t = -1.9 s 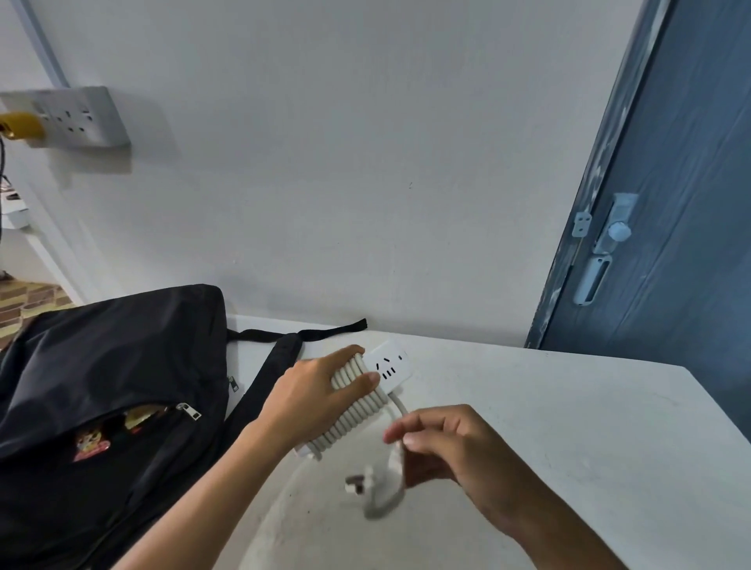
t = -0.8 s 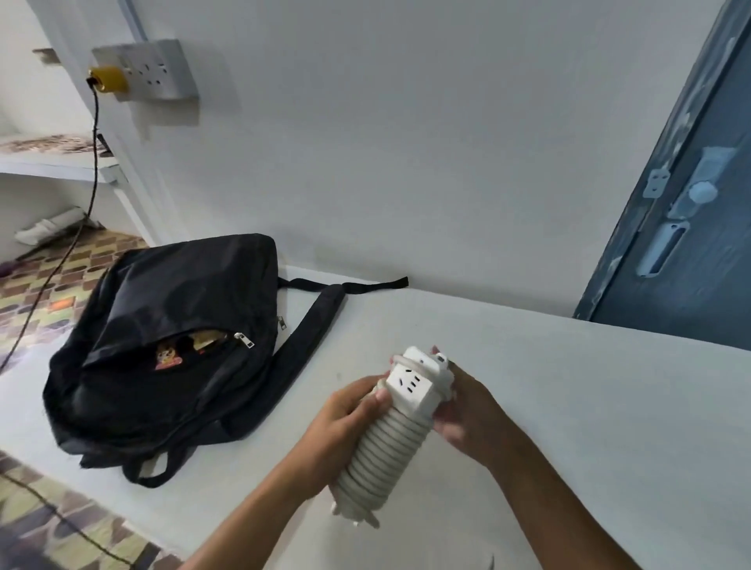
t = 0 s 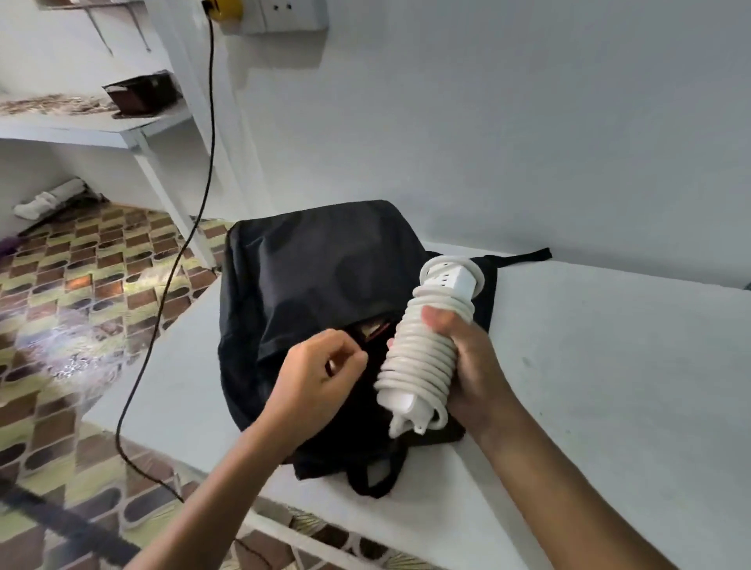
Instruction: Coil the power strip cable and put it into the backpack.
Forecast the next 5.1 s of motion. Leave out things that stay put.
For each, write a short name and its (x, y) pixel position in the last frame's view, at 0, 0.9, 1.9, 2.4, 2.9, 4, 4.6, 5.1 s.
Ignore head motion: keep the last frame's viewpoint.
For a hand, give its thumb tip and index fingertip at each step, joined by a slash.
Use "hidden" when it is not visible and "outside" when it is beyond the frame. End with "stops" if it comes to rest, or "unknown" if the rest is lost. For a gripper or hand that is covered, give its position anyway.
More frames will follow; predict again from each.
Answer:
white power strip with coiled cable: (427, 347) (361, 378) (268, 308) (261, 312) (255, 315) hidden hidden hidden
black backpack: (329, 323) (317, 333) (307, 276) (302, 257) (288, 309) (315, 334) (315, 334) (331, 347)
left hand: (366, 351)/(359, 363) (308, 177)/(306, 196) (328, 104)/(329, 128) (326, 109)/(328, 130) (299, 156)/(305, 178) (406, 317)/(421, 318) (444, 335)/(444, 315) (377, 384)/(392, 387)
right hand: (415, 316)/(404, 307) (326, 382)/(323, 347) (259, 264)/(238, 257) unknown

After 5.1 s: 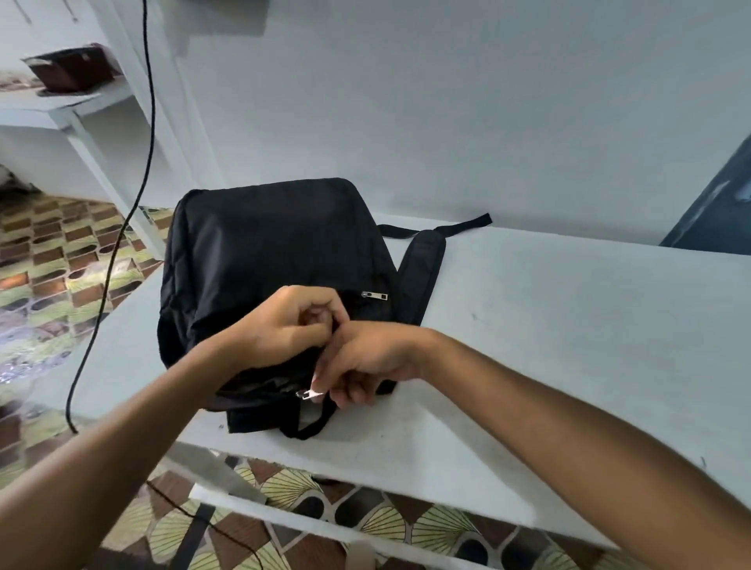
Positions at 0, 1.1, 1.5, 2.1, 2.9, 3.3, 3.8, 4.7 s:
black backpack: (282, 294) (281, 299) (279, 304) (281, 302) (285, 295) (281, 299) (275, 288) (309, 152)
left hand: (331, 332)/(345, 334) (158, 392)/(152, 398) (144, 310)/(140, 297) (371, 284)/(357, 274) (307, 289)/(297, 295) (184, 310)/(167, 311) (160, 298)/(161, 304) (292, 158)/(167, 100)
right hand: (314, 384)/(316, 397) (316, 405)/(316, 390) (307, 420)/(316, 407) (370, 274)/(365, 266) (368, 293)/(366, 285) (349, 296)/(337, 291) (293, 362)/(286, 360) outside

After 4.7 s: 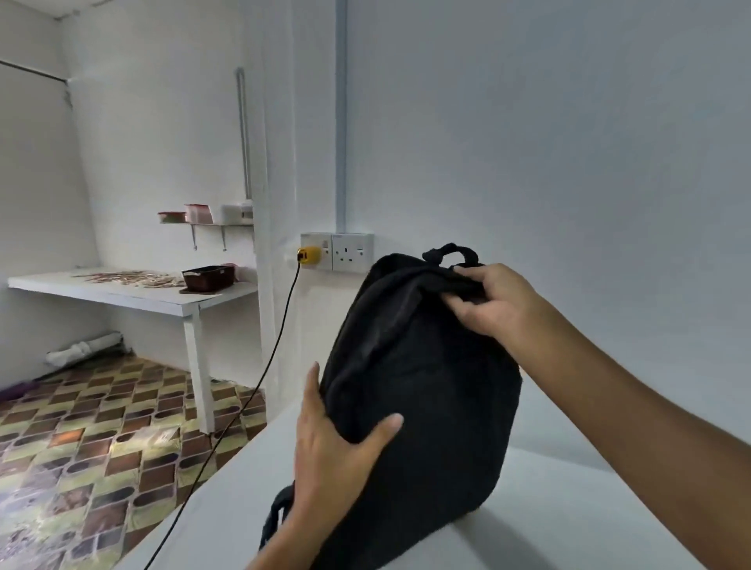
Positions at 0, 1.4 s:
black backpack: (413, 405) (547, 387)
left hand: (406, 416)/(327, 363) (467, 329)/(469, 335)
right hand: (453, 274)/(452, 263) (609, 338)/(616, 344)

